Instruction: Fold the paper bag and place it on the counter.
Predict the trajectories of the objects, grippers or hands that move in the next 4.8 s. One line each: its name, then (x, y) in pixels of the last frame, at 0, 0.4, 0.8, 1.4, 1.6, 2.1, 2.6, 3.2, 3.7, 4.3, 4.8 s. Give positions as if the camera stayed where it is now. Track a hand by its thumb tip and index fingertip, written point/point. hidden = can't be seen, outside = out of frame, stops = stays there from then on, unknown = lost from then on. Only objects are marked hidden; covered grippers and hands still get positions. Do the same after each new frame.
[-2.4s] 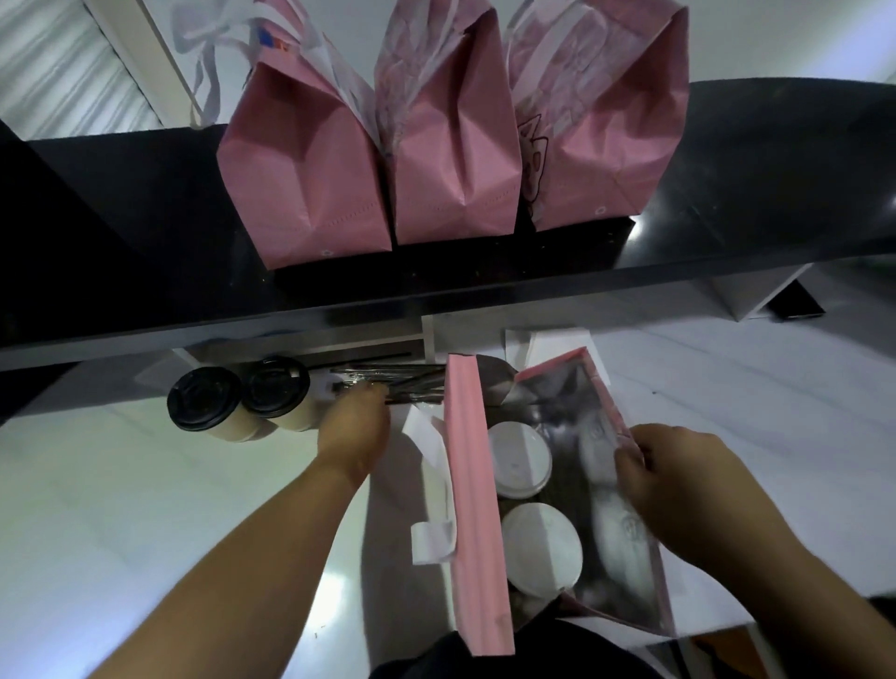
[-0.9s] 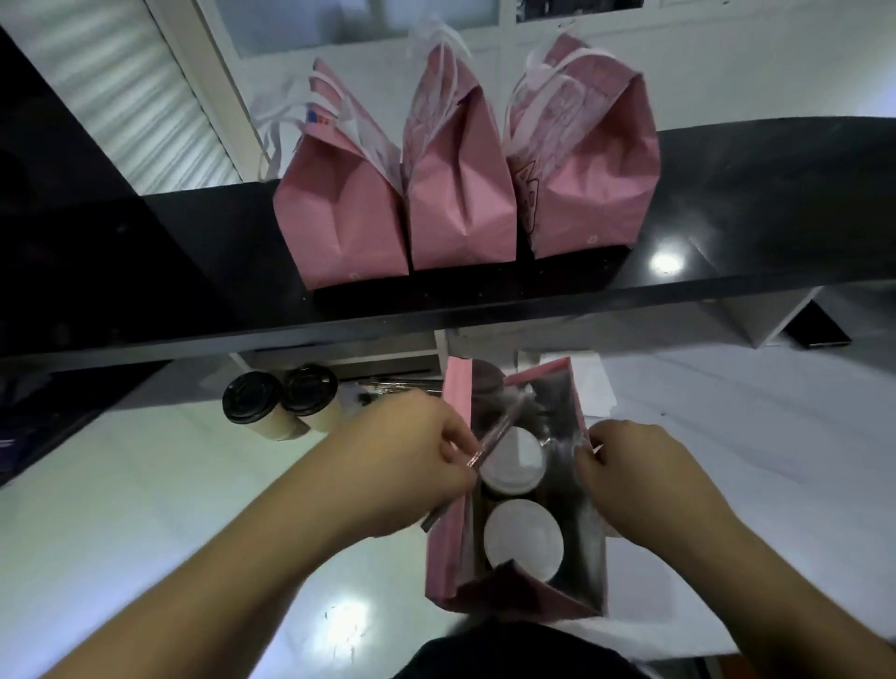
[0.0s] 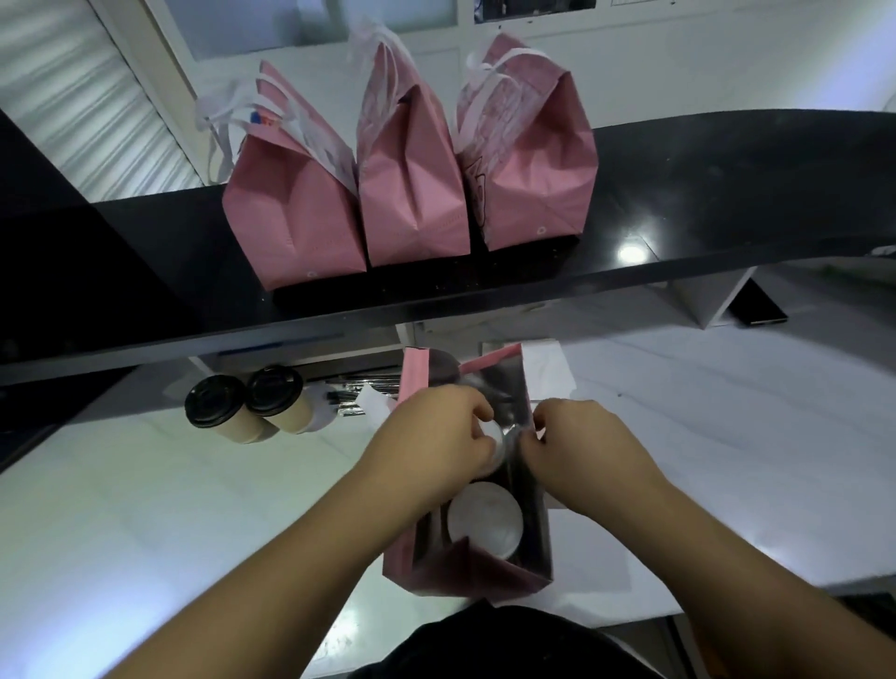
pink insulated paper bag: (469, 483) (464, 478) (453, 474) (454, 451) (457, 458) (465, 447) (462, 437) (464, 440) (461, 439) (460, 446) (459, 453)
white paper napkin: (546, 367) (546, 367) (546, 367) (546, 367) (546, 367) (546, 367) (526, 361) (549, 345) (537, 290) (447, 489) (448, 470)
left hand: (485, 434)/(494, 410) (429, 531)/(385, 487) (382, 510)/(372, 518) (372, 375)/(382, 378) (377, 380)/(387, 383) (383, 375)/(394, 381) (385, 374)/(395, 376) (382, 374)/(392, 379) (379, 375)/(390, 373) (384, 369)/(393, 372) (379, 379)/(394, 374)
right hand: (527, 423)/(544, 440) (504, 391)/(499, 338) (521, 361)/(514, 368) (550, 427)/(560, 456) (550, 456)/(557, 484) (548, 370)/(561, 385) (522, 370)/(542, 367) (558, 344)/(554, 349) (563, 276)/(542, 279) (446, 456)/(435, 466) (512, 425)/(497, 421)

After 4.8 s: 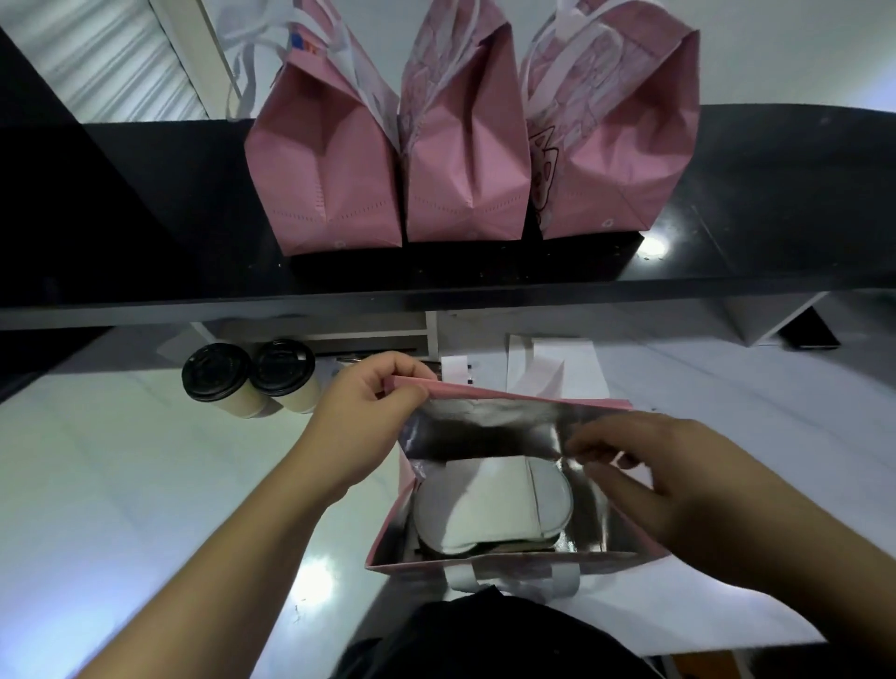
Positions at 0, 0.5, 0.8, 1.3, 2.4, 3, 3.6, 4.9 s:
pink insulated paper bag: (507, 483) (517, 507) (517, 532) (522, 533) (514, 539) (525, 527) (523, 529) (530, 537)
left hand: (419, 384)/(438, 381) (396, 530)/(395, 481) (397, 538)/(430, 480) (403, 491)/(407, 420) (490, 482)/(503, 463) (493, 475)/(497, 463) (409, 471)/(431, 456) (434, 464)/(454, 461)
right hand: (585, 469)/(567, 462) (625, 572)/(601, 477) (603, 523)/(579, 483) (596, 493)/(607, 439) (528, 480)/(528, 470) (597, 485)/(592, 478) (620, 492)/(612, 482) (581, 509)/(558, 461)

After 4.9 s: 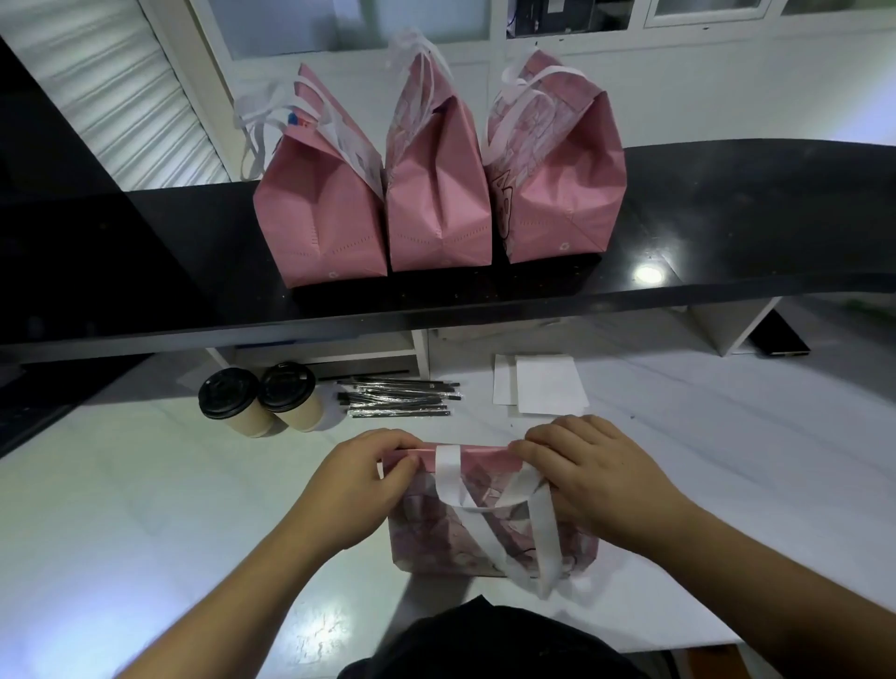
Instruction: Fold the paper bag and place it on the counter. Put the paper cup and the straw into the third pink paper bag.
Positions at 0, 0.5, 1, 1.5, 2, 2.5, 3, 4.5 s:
pink insulated paper bag: (490, 511) (584, 474) (786, 244) (709, 161) (655, 165) (665, 161) stops
left hand: (410, 456)/(428, 452) (473, 388)/(480, 360) (758, 281)/(742, 238) (737, 186)/(712, 154) (690, 184)/(658, 149) (679, 188)/(672, 195) (721, 299)/(685, 320) unknown
right hand: (543, 493)/(520, 449) (668, 398)/(655, 411) outside (780, 21)/(822, 31) (697, 50)/(715, 68) (727, 78)/(742, 61) (818, 329)/(800, 292) unknown

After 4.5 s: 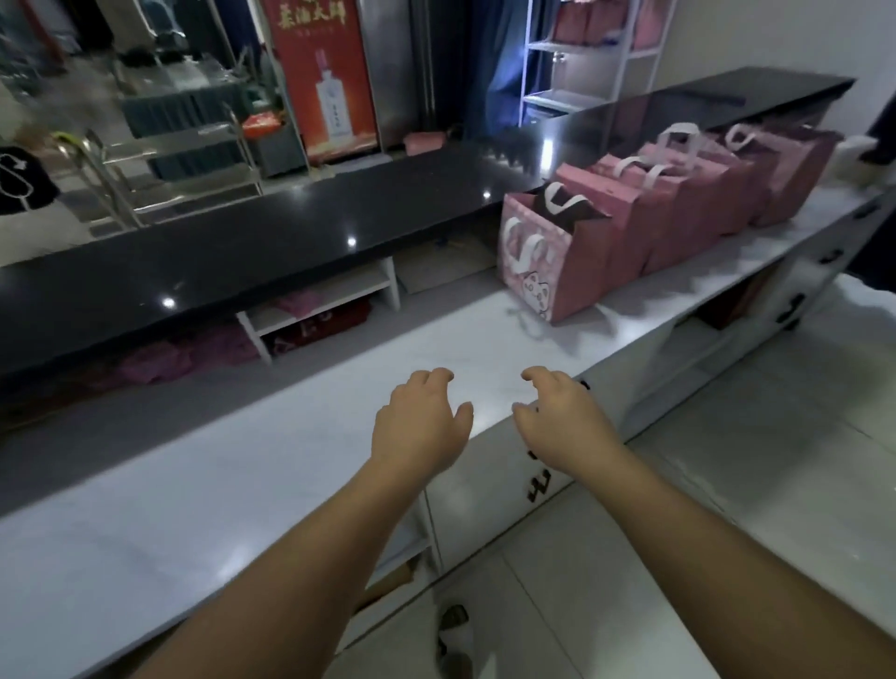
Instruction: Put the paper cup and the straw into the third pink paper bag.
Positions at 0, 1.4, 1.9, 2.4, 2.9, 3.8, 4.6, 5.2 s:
pink insulated paper bag: (556, 256) (580, 198) (527, 214) (371, 386) outside hidden hidden hidden
left hand: (465, 398)/(448, 369) (530, 222)/(532, 229) (454, 246)/(467, 259) (259, 456)/(289, 464) outside unknown
right hand: (518, 401)/(524, 372) (580, 205)/(571, 187) (515, 214)/(510, 219) (340, 343)/(340, 348) outside unknown

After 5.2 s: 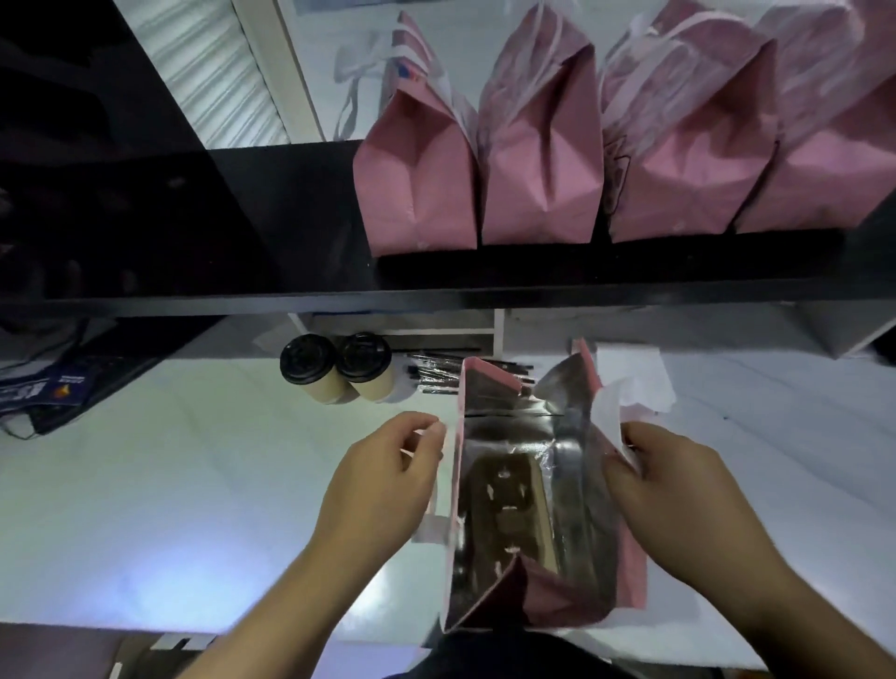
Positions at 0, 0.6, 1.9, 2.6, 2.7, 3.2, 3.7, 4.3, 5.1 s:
pink insulated paper bag: (535, 490) (527, 469) (543, 463) (535, 454) (532, 457) (535, 459) (523, 458) (523, 459) (534, 459)
paper cup with black lid: (367, 364) (372, 360) (527, 437) (527, 444) (525, 446) (517, 430) stops
paper cup with black lid: (315, 367) (315, 367) (315, 367) (315, 367) (315, 367) (315, 367) (316, 361) (393, 336) (535, 503)
left hand: (436, 424)/(442, 425) (378, 378)/(360, 337) (500, 437)/(530, 389) (508, 438)/(534, 405) (508, 440)/(533, 406) (487, 342)/(489, 335) (332, 370)/(303, 332) (400, 378)/(390, 282) (505, 516)/(560, 461)
right hand: (608, 447)/(630, 489) (591, 444)/(599, 467) (605, 426)/(634, 465) (599, 422)/(629, 466) (600, 422)/(631, 469) (597, 422)/(623, 463) (578, 418)/(610, 463) (579, 422)/(610, 445) (600, 436)/(629, 470)

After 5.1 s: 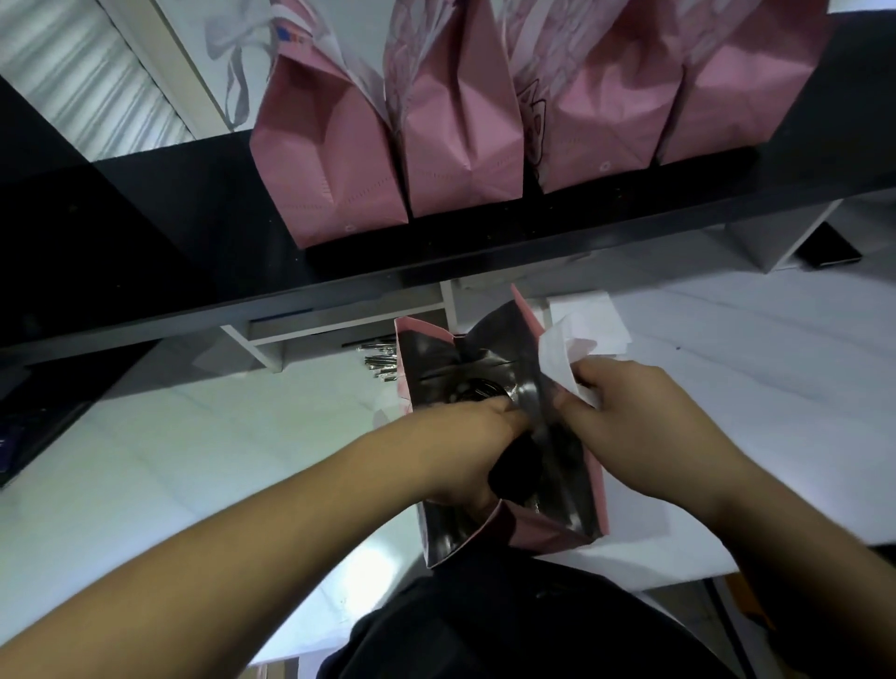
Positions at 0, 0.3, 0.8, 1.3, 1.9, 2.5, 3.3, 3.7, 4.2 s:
pink insulated paper bag: (501, 427) (501, 432) (502, 435) (495, 432) (523, 419) (521, 407) (519, 413) (516, 411) (535, 421)
paper cup with black lid: (512, 469) (509, 481) (511, 492) (510, 488) (518, 466) stops
wrapped straw: hidden hidden hidden hidden (411, 366) (411, 366) (417, 371) (404, 361) (417, 338)
left hand: (485, 489)/(529, 423) (482, 482)/(530, 436) (482, 467)/(532, 449) (484, 461)/(532, 438) (368, 380)/(375, 381) (388, 388)/(404, 374) (413, 390)/(422, 391) (380, 394)/(383, 392) (431, 398)/(440, 391)
right hand: (562, 391)/(594, 418) (562, 394)/(591, 424) (568, 401)/(600, 432) (565, 390)/(588, 425) (565, 367)/(604, 406) (572, 376)/(589, 396) (574, 384)/(581, 406) (565, 382)/(598, 412) (576, 378)/(609, 405)

